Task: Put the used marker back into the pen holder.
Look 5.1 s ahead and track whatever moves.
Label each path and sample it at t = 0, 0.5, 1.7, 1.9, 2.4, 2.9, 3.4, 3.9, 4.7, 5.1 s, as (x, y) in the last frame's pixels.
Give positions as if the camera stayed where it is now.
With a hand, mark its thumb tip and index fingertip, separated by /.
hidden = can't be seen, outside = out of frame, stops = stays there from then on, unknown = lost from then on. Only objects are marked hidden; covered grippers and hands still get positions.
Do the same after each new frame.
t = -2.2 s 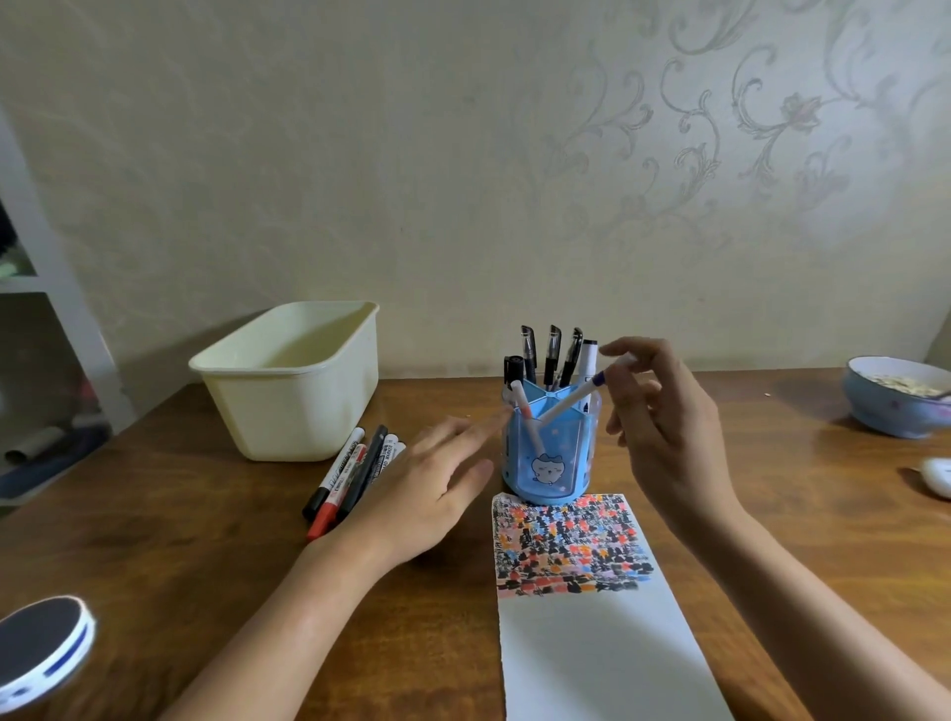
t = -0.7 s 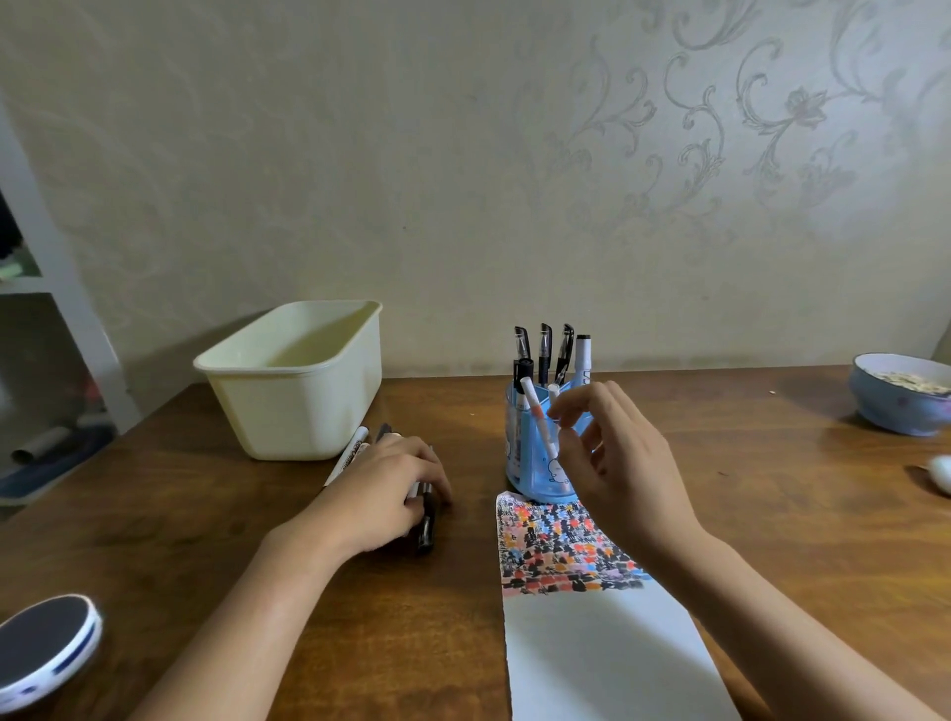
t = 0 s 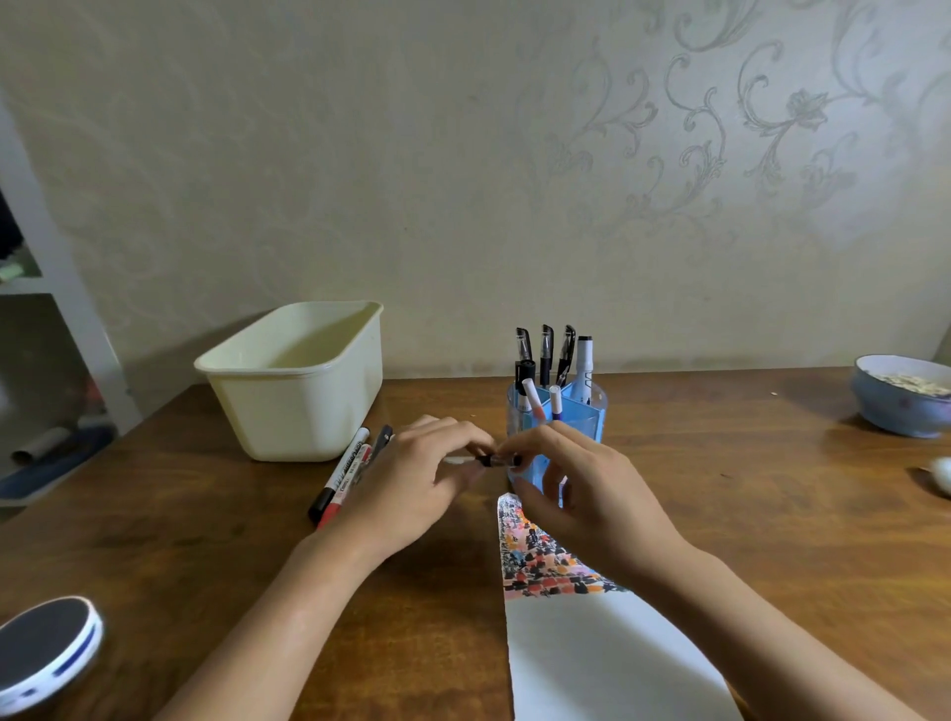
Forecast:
blue rotating pen holder: (556, 431) (556, 431) (559, 450) stops
thin white marker with blue band: (557, 406) (557, 406) (530, 375) (553, 368) stops
black gel pen with clear barrel: (478, 459) (547, 444) (617, 383) (638, 372) (612, 385) (610, 382) (608, 378) (608, 378) (608, 378) hidden
thin white marker with pink band: hidden hidden hidden hidden hidden hidden (399, 499) (424, 493) (500, 452) (562, 447)
left hand: (480, 467)/(501, 451) (500, 466)/(539, 401) (493, 465)/(509, 387) (494, 467)/(515, 389) (495, 470)/(514, 391) (495, 473)/(515, 392) (390, 458)/(429, 451) (421, 488)/(447, 483) (492, 460)/(507, 436) (476, 452)/(501, 380)
right hand: (511, 479)/(499, 458) (581, 393)/(581, 400) (685, 339)/(666, 349) (707, 331)/(690, 330) (642, 353)/(651, 324) (584, 395)/(573, 358) (581, 421)/(584, 396) (558, 443)/(550, 424) (527, 447)/(520, 433) (598, 385)/(585, 381)

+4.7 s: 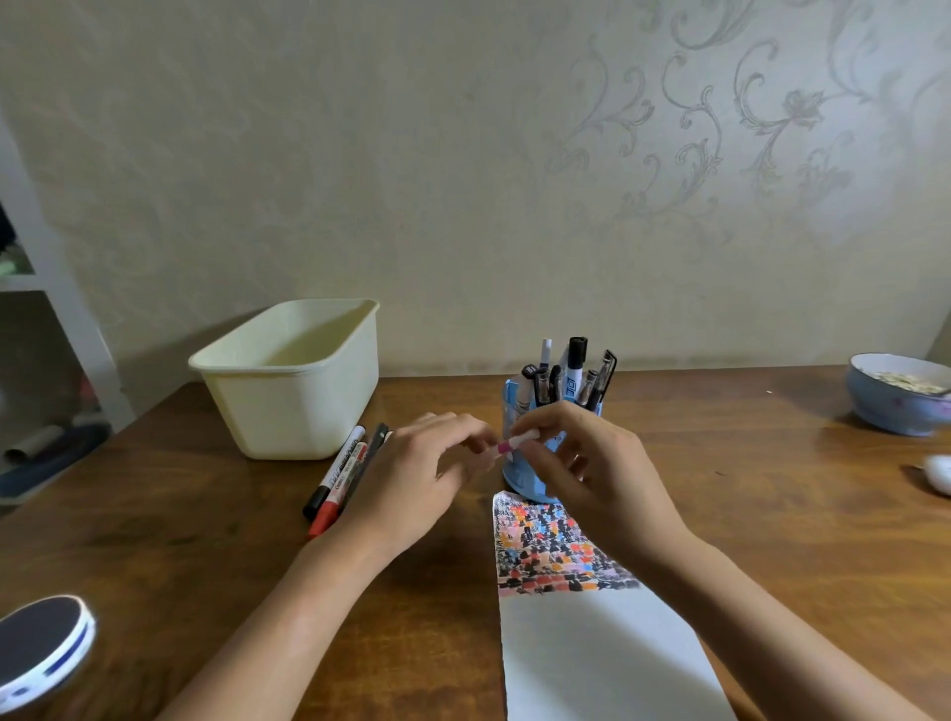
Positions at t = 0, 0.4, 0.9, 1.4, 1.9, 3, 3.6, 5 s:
thin white marker with blue band: (545, 357) (545, 357) (516, 378) (516, 399) (547, 417) (537, 412) stops
thin white marker with pink band: (495, 450) (557, 445) (583, 397) (611, 372) (594, 394) hidden hidden (577, 420)
thin white marker with orange band: hidden hidden hidden hidden hidden (396, 496) (428, 493) (590, 375)
left hand: (488, 458)/(502, 434) (471, 450)/(496, 378) (472, 448)/(508, 382) (479, 458)/(514, 395) (488, 461)/(528, 395) (396, 474)/(426, 470) (412, 480)/(450, 474) (494, 441)/(513, 392)
right hand: (522, 445)/(516, 431) (593, 383)/(580, 378) (632, 351)/(628, 359) (667, 333)/(664, 337) (633, 353)/(635, 335) (554, 439)/(549, 434) (551, 438)/(545, 428) (626, 354)/(625, 359)

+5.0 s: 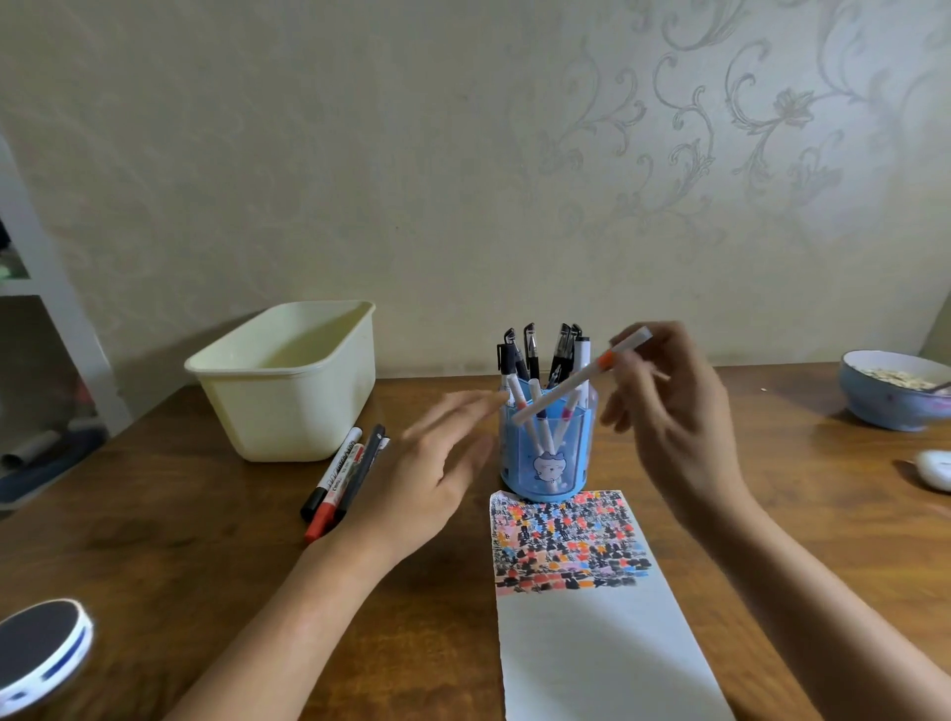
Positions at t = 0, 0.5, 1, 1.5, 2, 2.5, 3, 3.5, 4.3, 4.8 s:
thin white marker with orange band: (582, 375) (595, 377) (563, 412) stops
white marker with black cap: (396, 452) (396, 452) (396, 452) (396, 452) (413, 495) (454, 456) (514, 422) (572, 379) (579, 390) (536, 406)
left hand: (490, 441)/(508, 392) (505, 463)/(522, 398) (498, 461)/(520, 399) (389, 453)/(426, 446) (409, 492)/(437, 492) (462, 465)/(478, 440) (496, 441)/(502, 393) (505, 451)/(510, 394) (499, 453)/(521, 405) (479, 444)/(512, 403)
right hand: (619, 353)/(618, 358) (626, 353)/(635, 320) (583, 394)/(568, 378) (558, 421)/(538, 413) (531, 448)/(510, 449) (500, 474)/(492, 438) (537, 418)/(543, 396) (610, 355)/(623, 344) (609, 361)/(636, 337) (564, 402)/(548, 373)

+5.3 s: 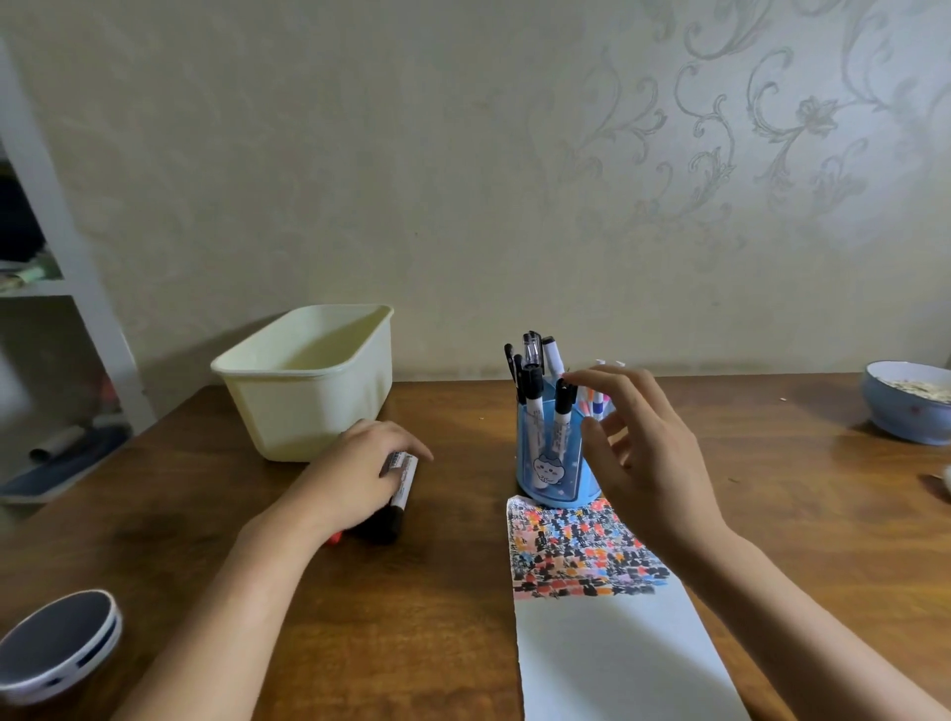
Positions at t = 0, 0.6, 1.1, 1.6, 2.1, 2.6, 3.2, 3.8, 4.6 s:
white marker with black cap: (401, 492) (422, 499) (494, 458) (556, 450) (578, 445) (601, 419) (615, 403) (640, 379) (585, 408)
left hand: (391, 467)/(436, 461) (414, 493)/(443, 492) (484, 471)/(499, 450) (522, 448)/(536, 407) (539, 468)/(547, 405) (524, 452)/(529, 405) (527, 461)/(537, 402) (524, 457)/(528, 398) (516, 462)/(523, 411)
right hand: (591, 425)/(570, 381) (567, 443)/(542, 443) (515, 479)/(517, 446) (564, 417)/(562, 415) (583, 403)/(583, 406) (614, 380)/(614, 393) (634, 367)/(631, 379) (666, 350)/(671, 334) (599, 411)/(580, 379)

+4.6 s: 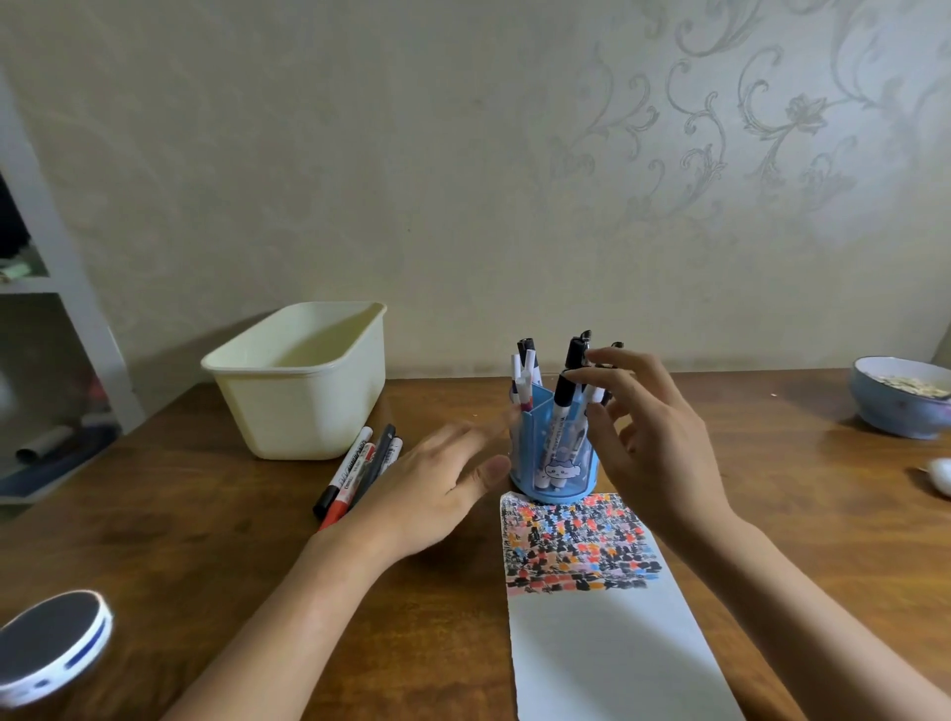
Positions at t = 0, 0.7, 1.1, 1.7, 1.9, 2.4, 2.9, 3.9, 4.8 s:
white marker with black cap: (389, 456) (384, 471) (385, 472) (389, 471) (389, 470) (408, 470) (437, 474) hidden (636, 355)
left hand: (509, 458)/(516, 407) (378, 475)/(418, 471) (398, 487)/(425, 460) (389, 482)/(423, 444) (413, 482)/(414, 427) (423, 476)/(420, 435) (444, 473)/(453, 461) (532, 452)/(525, 465) (520, 468)/(537, 407)
right hand: (592, 406)/(572, 375) (555, 443)/(529, 431) (555, 443)/(529, 431) (556, 443)/(531, 433) (557, 444)/(532, 433) (555, 444)/(532, 434) (551, 447)/(527, 440) (502, 489)/(509, 475) (627, 369)/(678, 307)

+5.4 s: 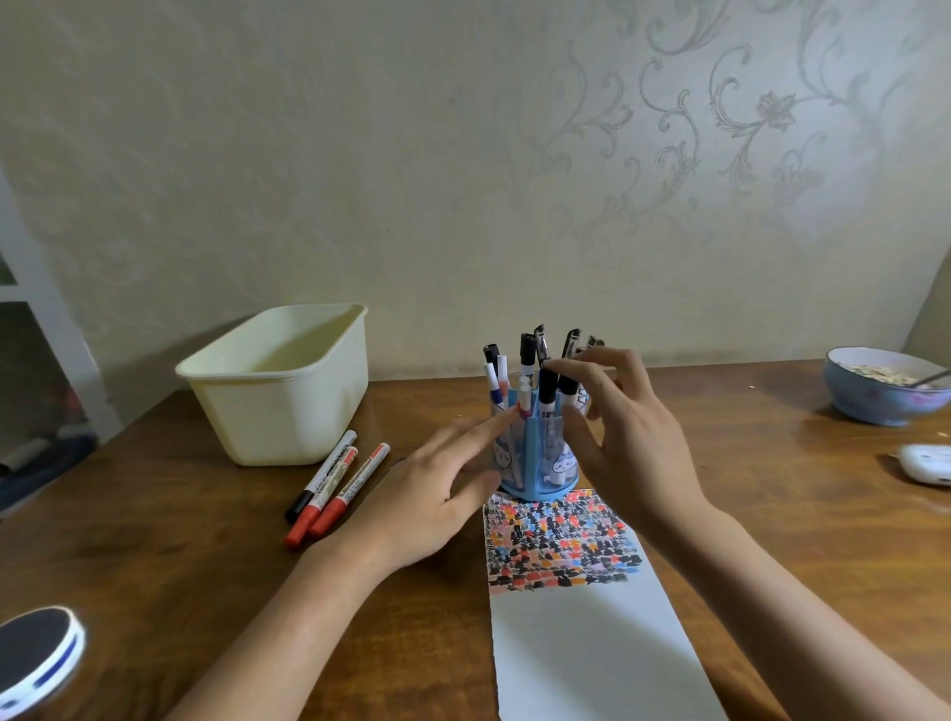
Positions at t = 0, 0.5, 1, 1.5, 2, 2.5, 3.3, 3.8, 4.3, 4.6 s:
all-black marker: hidden hidden (366, 512) (408, 534) (474, 482) (535, 419) (619, 353) (627, 347) (599, 351) (576, 364)
left hand: (502, 471)/(519, 401) (438, 456)/(464, 417) (364, 474)/(408, 452) (388, 488)/(423, 491) (460, 480)/(482, 468) (453, 417)/(473, 383) (502, 451)/(507, 390) (524, 408)/(542, 363) (546, 400)/(547, 356) (570, 405)/(550, 357)
right hand: (559, 407)/(551, 361) (567, 411)/(555, 355) (545, 435)/(526, 409) (520, 446)/(502, 444) (478, 505)/(479, 477) (530, 443)/(532, 434) (611, 357)/(671, 283) (616, 352)/(683, 290) (589, 357)/(637, 290) (576, 368)/(593, 310)

